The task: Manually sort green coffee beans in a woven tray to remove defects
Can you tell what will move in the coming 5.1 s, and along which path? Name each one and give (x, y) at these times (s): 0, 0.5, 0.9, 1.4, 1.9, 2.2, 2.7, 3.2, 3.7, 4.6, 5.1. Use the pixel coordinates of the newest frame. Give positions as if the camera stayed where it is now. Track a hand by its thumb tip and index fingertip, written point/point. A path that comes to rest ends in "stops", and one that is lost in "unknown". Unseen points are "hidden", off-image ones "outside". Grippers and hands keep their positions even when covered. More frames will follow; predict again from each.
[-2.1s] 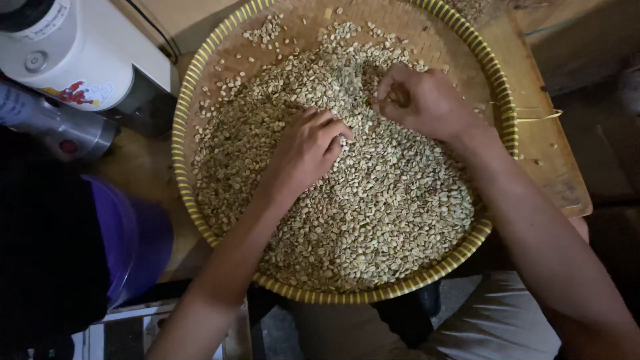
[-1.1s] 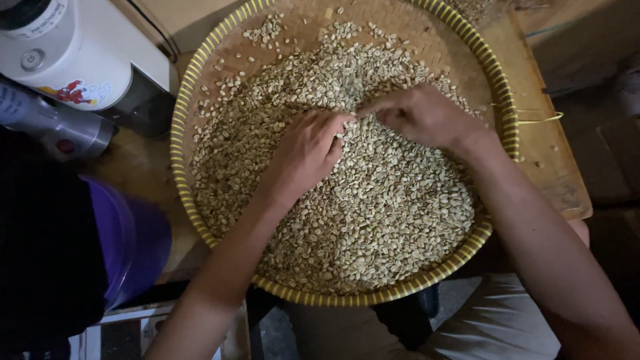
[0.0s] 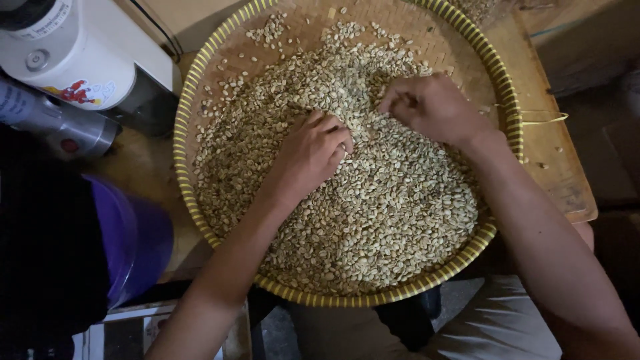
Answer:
left hand: (338, 148)/(344, 153) (342, 148)/(346, 150) (341, 147)/(344, 151) (345, 138)/(357, 112) (336, 134)/(347, 123) (364, 156)/(361, 128) (358, 158)/(365, 136) (338, 145)/(359, 134) (354, 147)/(356, 140) (357, 149)/(359, 123) (352, 147)/(356, 130)
right hand: (392, 113)/(383, 112) (398, 89)/(395, 86) (403, 91)/(408, 85) (413, 81)/(409, 78) (408, 85)/(405, 79) (407, 82)/(412, 80) (402, 80)/(404, 75) (388, 126)/(376, 120) (408, 116)/(404, 109) (402, 139)/(383, 138) (406, 114)/(388, 112)

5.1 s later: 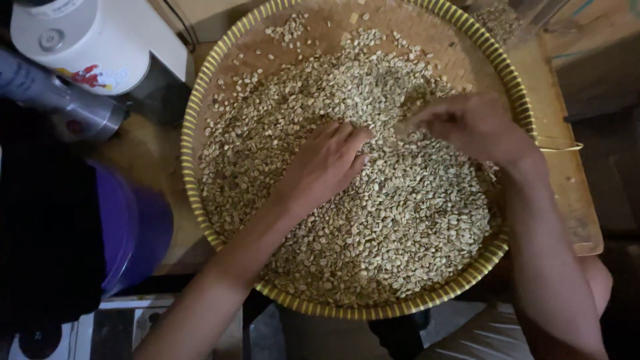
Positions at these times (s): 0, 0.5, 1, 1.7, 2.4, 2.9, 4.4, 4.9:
left hand: (363, 157)/(369, 140) (361, 152)/(374, 121) (366, 169)/(363, 164) (367, 164)/(370, 159) (360, 164)/(365, 159) (361, 162)/(372, 146) (363, 165)/(369, 159) (345, 136)/(361, 106)
right hand: (422, 129)/(404, 125) (408, 170)/(398, 149) (409, 145)/(407, 135) (412, 145)/(407, 132) (413, 139)/(402, 118) (418, 142)/(398, 126) (424, 121)/(429, 106) (413, 146)/(388, 149)

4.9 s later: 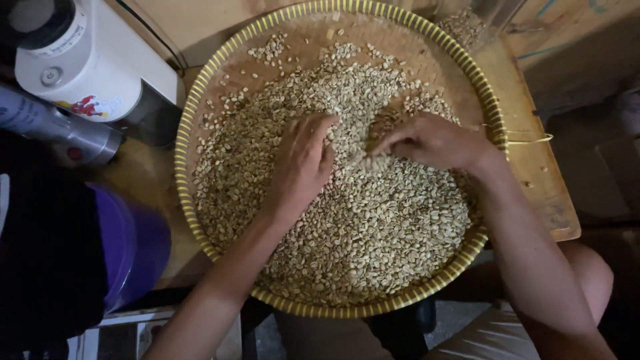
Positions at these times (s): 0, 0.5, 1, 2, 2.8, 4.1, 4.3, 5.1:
pile of green coffee beans: (336, 187) (334, 189) (329, 191) (334, 185) (330, 186) (324, 186) (317, 190) (313, 190)
left hand: (326, 144)/(338, 115) (314, 146)/(326, 115) (303, 140)/(317, 116) (312, 148)/(326, 117) (319, 138)/(325, 127) (311, 133)/(313, 122) (310, 131)/(315, 123) (308, 135)/(313, 128)
right hand: (390, 150)/(367, 154) (389, 120)/(371, 94) (381, 198)/(354, 196) (368, 120)/(351, 117) (345, 167)/(334, 153) (348, 146)/(351, 162) (325, 161)/(332, 175) (317, 192)/(312, 179)

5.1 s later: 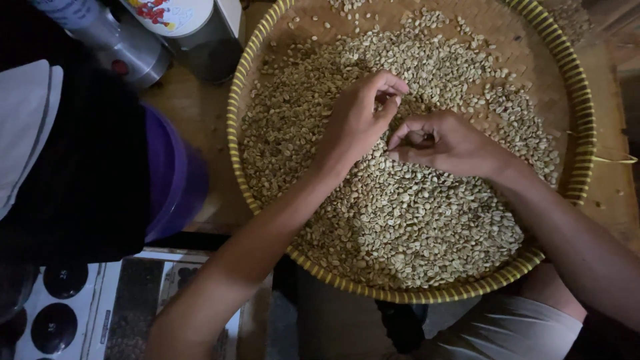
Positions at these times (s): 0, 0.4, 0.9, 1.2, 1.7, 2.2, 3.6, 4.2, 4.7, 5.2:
pile of green coffee beans: (388, 160) (389, 161) (389, 162) (388, 162) (389, 163) (390, 163) (403, 164) stops
left hand: (393, 99)/(401, 92) (396, 100)/(402, 91) (396, 103)/(402, 93) (397, 103)/(403, 95) (399, 106)/(405, 94) (400, 104)/(405, 96) (423, 126)/(426, 145) (428, 147)/(417, 164) (401, 78)/(413, 87) (373, 69)/(388, 64)
right hand: (393, 163)/(388, 148) (398, 163)/(390, 152) (401, 164)/(388, 153) (406, 153)/(397, 150) (435, 120)/(423, 129) (432, 103)/(453, 131) (477, 97)/(460, 91) (481, 96)/(460, 93) (466, 104)/(452, 88) (464, 91)/(449, 87)

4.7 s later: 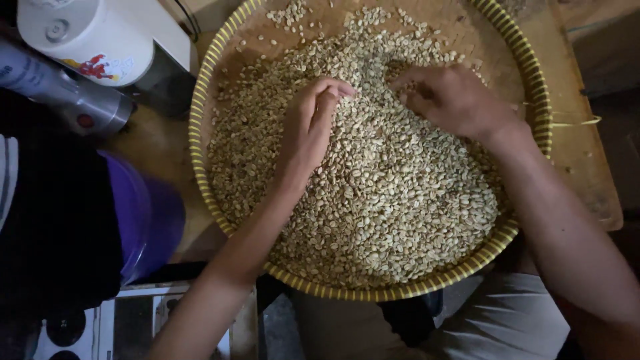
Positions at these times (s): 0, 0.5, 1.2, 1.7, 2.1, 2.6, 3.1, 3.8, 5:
pile of green coffee beans: (357, 165) (353, 167) (346, 159) (344, 167) (353, 166) (360, 157) (359, 158) (351, 160) (353, 160)
left hand: (332, 89)/(349, 94) (305, 85)/(320, 76) (291, 77)/(305, 70) (310, 89)/(319, 71) (329, 110)/(343, 81) (328, 104)/(340, 64) (341, 101)/(355, 77) (334, 105)/(349, 89) (337, 114)/(351, 96)
right hand: (407, 100)/(390, 87) (398, 89)/(388, 87) (378, 121)/(364, 119) (390, 102)/(365, 101) (375, 38)/(366, 31) (392, 58)/(376, 64) (396, 62)/(376, 57) (384, 114)/(371, 102) (395, 79)/(381, 83)

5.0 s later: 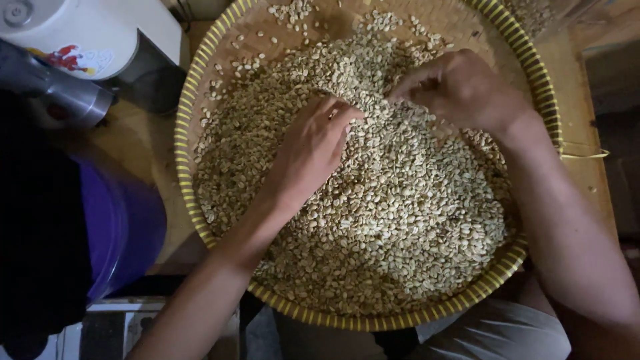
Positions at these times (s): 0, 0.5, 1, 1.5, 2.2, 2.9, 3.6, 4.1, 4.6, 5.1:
left hand: (340, 129)/(357, 112) (350, 132)/(362, 115) (350, 135)/(362, 126) (351, 135)/(360, 124) (368, 137)/(367, 141) (383, 154)/(379, 133) (357, 134)/(362, 125) (355, 138)/(358, 128) (371, 138)/(385, 130) (349, 120)/(365, 105)
right hand: (406, 98)/(390, 101) (394, 167)/(382, 170) (395, 178)/(386, 169) (397, 179)/(386, 172) (433, 42)/(449, 79) (410, 113)/(405, 116) (390, 173)/(371, 151) (390, 159)/(374, 152) (418, 83)/(438, 114) (401, 121)/(381, 131)

